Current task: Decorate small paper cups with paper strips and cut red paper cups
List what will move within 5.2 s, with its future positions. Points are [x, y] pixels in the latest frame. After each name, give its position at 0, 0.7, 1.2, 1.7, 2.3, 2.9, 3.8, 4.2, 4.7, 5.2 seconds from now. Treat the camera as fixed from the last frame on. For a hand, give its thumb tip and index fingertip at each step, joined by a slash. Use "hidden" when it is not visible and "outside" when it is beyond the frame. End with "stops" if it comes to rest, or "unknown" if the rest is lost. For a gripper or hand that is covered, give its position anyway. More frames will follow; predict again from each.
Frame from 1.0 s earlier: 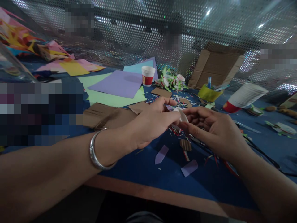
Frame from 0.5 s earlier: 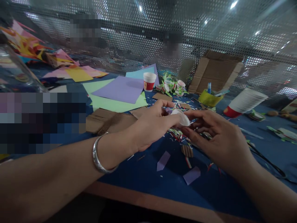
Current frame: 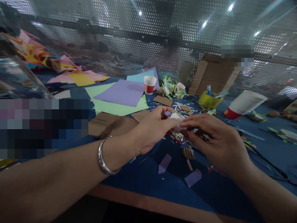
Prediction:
left hand: [181, 123]/[177, 113] [180, 123]/[176, 114] [180, 124]/[176, 115] [177, 127]/[174, 117] [178, 129]/[176, 116] [181, 127]/[180, 116] [178, 125]/[178, 115] [179, 129]/[179, 117] [181, 127]/[181, 114] [184, 120]/[180, 115]

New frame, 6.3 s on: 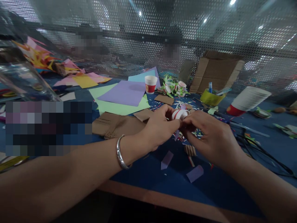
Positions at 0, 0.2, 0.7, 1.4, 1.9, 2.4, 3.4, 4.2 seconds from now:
small white cut paper cup base with red stripe and purple strip: [180, 115] [179, 115] [179, 115] [181, 116] [185, 115] [186, 119] [189, 113] [186, 116]
left hand: [182, 123]/[178, 116] [183, 121]/[178, 116] [182, 124]/[179, 115] [182, 125]/[185, 117] [183, 124]/[185, 118] [187, 130]/[188, 124] [189, 120]/[183, 119] [190, 127]/[180, 123]
right hand: [186, 128]/[182, 130] [186, 127]/[183, 130] [186, 128]/[183, 130] [185, 129]/[183, 131] [189, 126]/[188, 125] [195, 121]/[191, 119] [190, 115]/[194, 119] [187, 121]/[190, 126]

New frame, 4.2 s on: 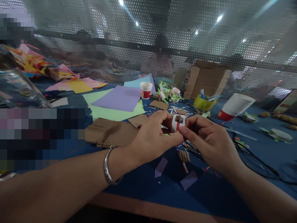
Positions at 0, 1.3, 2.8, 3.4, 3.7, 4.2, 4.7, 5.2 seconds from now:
small white cut paper cup base with red stripe and purple strip: [179, 123] [181, 129] [180, 120] [181, 124] [178, 124] [181, 122] [181, 123] [180, 126]
left hand: [183, 134]/[174, 130] [180, 127]/[177, 125] [180, 125]/[174, 121] [189, 138]/[175, 119] [178, 136]/[183, 117] [181, 126]/[180, 116] [181, 128]/[179, 116] [186, 135]/[181, 118]
right hand: [180, 127]/[183, 133] [189, 120]/[187, 120] [189, 123]/[189, 119] [195, 120]/[191, 117] [184, 124]/[183, 128] [182, 127]/[183, 131] [183, 126]/[184, 130] [182, 129]/[183, 133]

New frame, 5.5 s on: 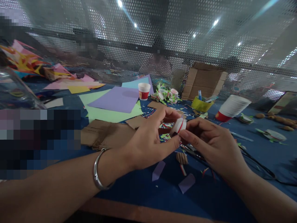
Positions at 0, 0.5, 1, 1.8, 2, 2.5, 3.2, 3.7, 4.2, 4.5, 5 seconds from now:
small white cut paper cup base with red stripe and purple strip: [179, 127] [182, 123] [181, 127] [174, 129] [173, 129] [174, 128] [174, 128] [173, 123] [174, 126] [174, 125] [175, 128]
left hand: [184, 137]/[183, 120] [182, 127]/[178, 116] [183, 129]/[181, 120] [181, 121]/[176, 118] [179, 115]/[178, 122] [183, 132]/[182, 127] [182, 120]/[182, 129] [175, 115]/[178, 122] [175, 115]/[178, 120] [174, 116]/[177, 121] [180, 121]/[181, 127]
right hand: [179, 131]/[181, 135] [185, 126]/[185, 134] [185, 129]/[184, 138] [181, 131]/[180, 132] [177, 136]/[178, 133] [178, 135]/[178, 136] [182, 131]/[179, 128] [181, 132]/[179, 125] [182, 133]/[180, 126] [181, 134]/[180, 126] [183, 133]/[180, 133]

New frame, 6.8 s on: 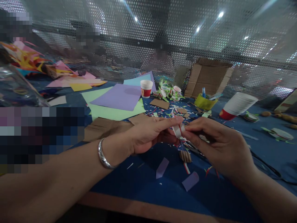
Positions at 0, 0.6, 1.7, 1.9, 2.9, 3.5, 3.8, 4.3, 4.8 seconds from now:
small white cut paper cup base with red stripe and purple strip: [179, 130] [178, 129] [179, 128] [179, 128] [181, 124] [182, 122] [181, 121] [184, 125] [184, 127]
left hand: [190, 117]/[184, 131] [186, 116]/[182, 128] [184, 115]/[183, 127] [185, 114]/[182, 127] [189, 121]/[184, 127] [187, 123]/[185, 119] [190, 128]/[188, 119] [186, 125]/[196, 119] [183, 127]/[186, 109]
right hand: [184, 134]/[181, 134] [184, 134]/[182, 133] [185, 132]/[182, 132] [185, 133]/[182, 133] [188, 132]/[186, 133] [192, 132]/[187, 135] [188, 132]/[183, 134] [192, 127]/[189, 120] [190, 129]/[192, 126]

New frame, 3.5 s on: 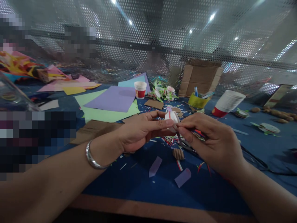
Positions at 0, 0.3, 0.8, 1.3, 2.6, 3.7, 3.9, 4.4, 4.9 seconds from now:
small white cut paper cup base with red stripe and purple strip: [172, 120] [171, 120] [174, 124] [174, 125] [172, 134] [171, 138] [172, 139] [164, 116] [163, 113]
left hand: [176, 122]/[175, 117] [179, 125]/[178, 118] [175, 123]/[185, 117] [173, 125]/[177, 108] [175, 133]/[169, 138] [178, 134]/[178, 135] [178, 134]/[177, 133] [165, 110]/[159, 112] [164, 108]/[157, 110]
right hand: [182, 130]/[176, 133] [178, 130]/[173, 132] [182, 125]/[179, 119] [180, 127]/[182, 124] [184, 122]/[184, 125] [178, 124]/[179, 129] [177, 125]/[179, 130] [173, 125]/[174, 130] [172, 128]/[175, 136]

